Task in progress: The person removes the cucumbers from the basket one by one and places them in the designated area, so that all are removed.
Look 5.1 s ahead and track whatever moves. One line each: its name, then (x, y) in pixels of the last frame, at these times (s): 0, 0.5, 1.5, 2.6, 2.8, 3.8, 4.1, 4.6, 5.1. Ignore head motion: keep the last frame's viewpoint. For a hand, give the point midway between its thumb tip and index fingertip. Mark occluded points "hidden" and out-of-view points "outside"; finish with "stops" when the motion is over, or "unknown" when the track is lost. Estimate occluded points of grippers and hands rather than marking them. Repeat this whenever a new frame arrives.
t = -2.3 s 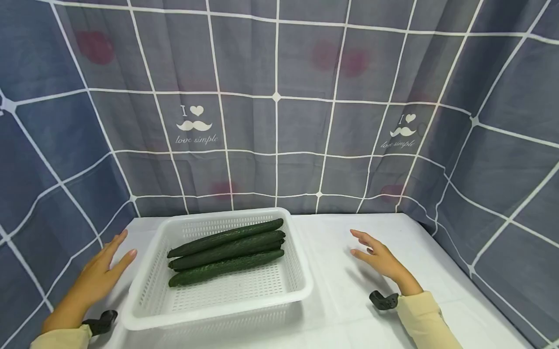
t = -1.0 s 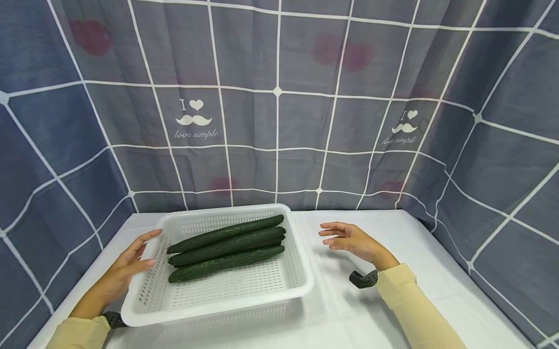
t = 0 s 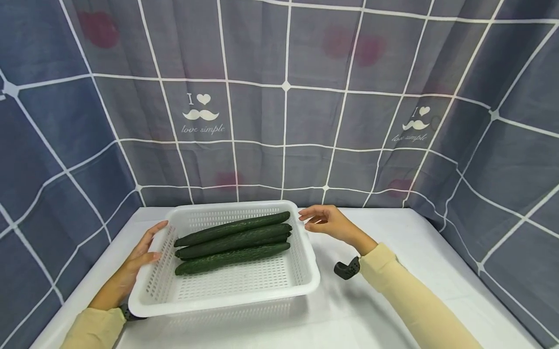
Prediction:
long dark green cucumber: (232, 228) (232, 228) (232, 228) (232, 228) (232, 228) (230, 226) (231, 225) (234, 220) (237, 216)
right hand: (300, 222) (286, 220) (266, 218) (246, 217) (245, 217) (242, 224) (242, 221) (246, 214) (260, 208)

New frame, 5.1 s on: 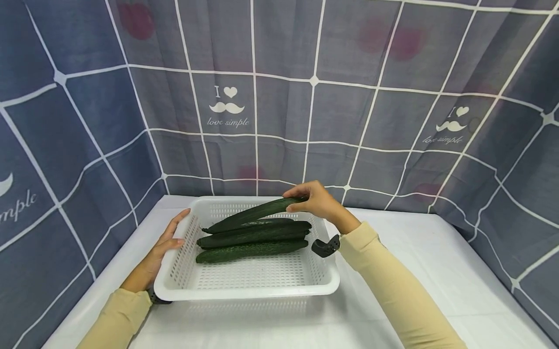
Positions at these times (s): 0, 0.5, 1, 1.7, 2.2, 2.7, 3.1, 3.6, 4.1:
long dark green cucumber: (259, 211) (272, 210) (297, 214) (329, 218) (349, 214) (363, 212) (372, 212) (372, 222) (367, 226)
right hand: (282, 204) (300, 205) (321, 211) (356, 219) (373, 215) (387, 214) (395, 214) (389, 222) (375, 227)

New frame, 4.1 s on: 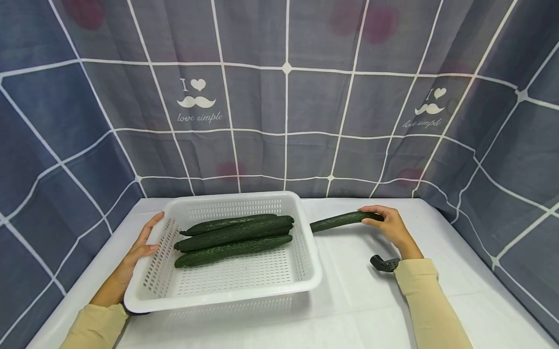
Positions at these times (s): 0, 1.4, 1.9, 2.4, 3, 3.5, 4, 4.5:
long dark green cucumber: (348, 218) (351, 226) (335, 232) stops
right hand: (359, 217) (352, 223) (346, 217) (337, 217) (322, 223) (304, 227) (289, 226) (276, 227)

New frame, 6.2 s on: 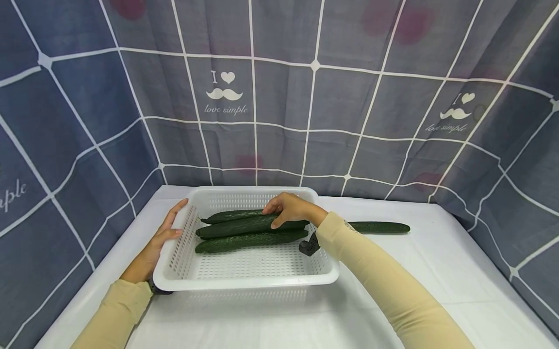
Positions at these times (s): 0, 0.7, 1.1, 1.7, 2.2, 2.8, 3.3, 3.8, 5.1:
long dark green cucumber: (253, 224) (253, 223) (256, 220) (262, 213) (274, 212) (299, 212) (321, 218) (341, 224) (366, 221)
right hand: (264, 223) (262, 223) (265, 218) (281, 211) (299, 209) (323, 213) (343, 220) (362, 227) (384, 222)

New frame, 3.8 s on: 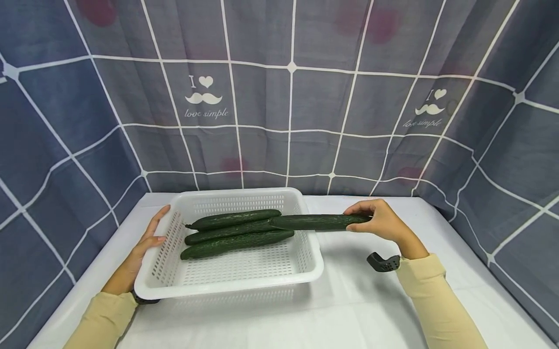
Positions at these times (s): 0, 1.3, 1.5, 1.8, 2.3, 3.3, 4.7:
long dark green cucumber: (323, 222) (350, 217) (356, 218) (357, 223) (355, 227) (355, 230) (355, 233)
right hand: (344, 224) (366, 218) (371, 218) (374, 224) (368, 228) (364, 229) (359, 237)

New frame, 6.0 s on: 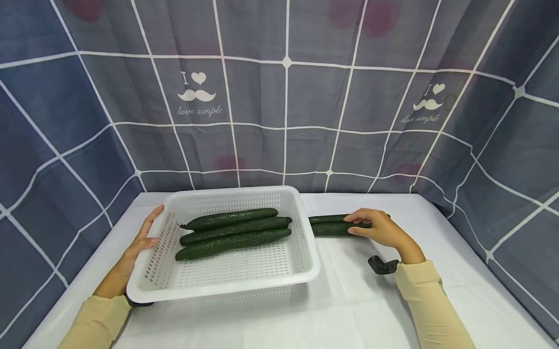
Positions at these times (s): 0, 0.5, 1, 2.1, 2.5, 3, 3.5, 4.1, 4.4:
right hand: (345, 227) (338, 228) (324, 226) (286, 217) (271, 208) (258, 195) (247, 195) (239, 200) (239, 206)

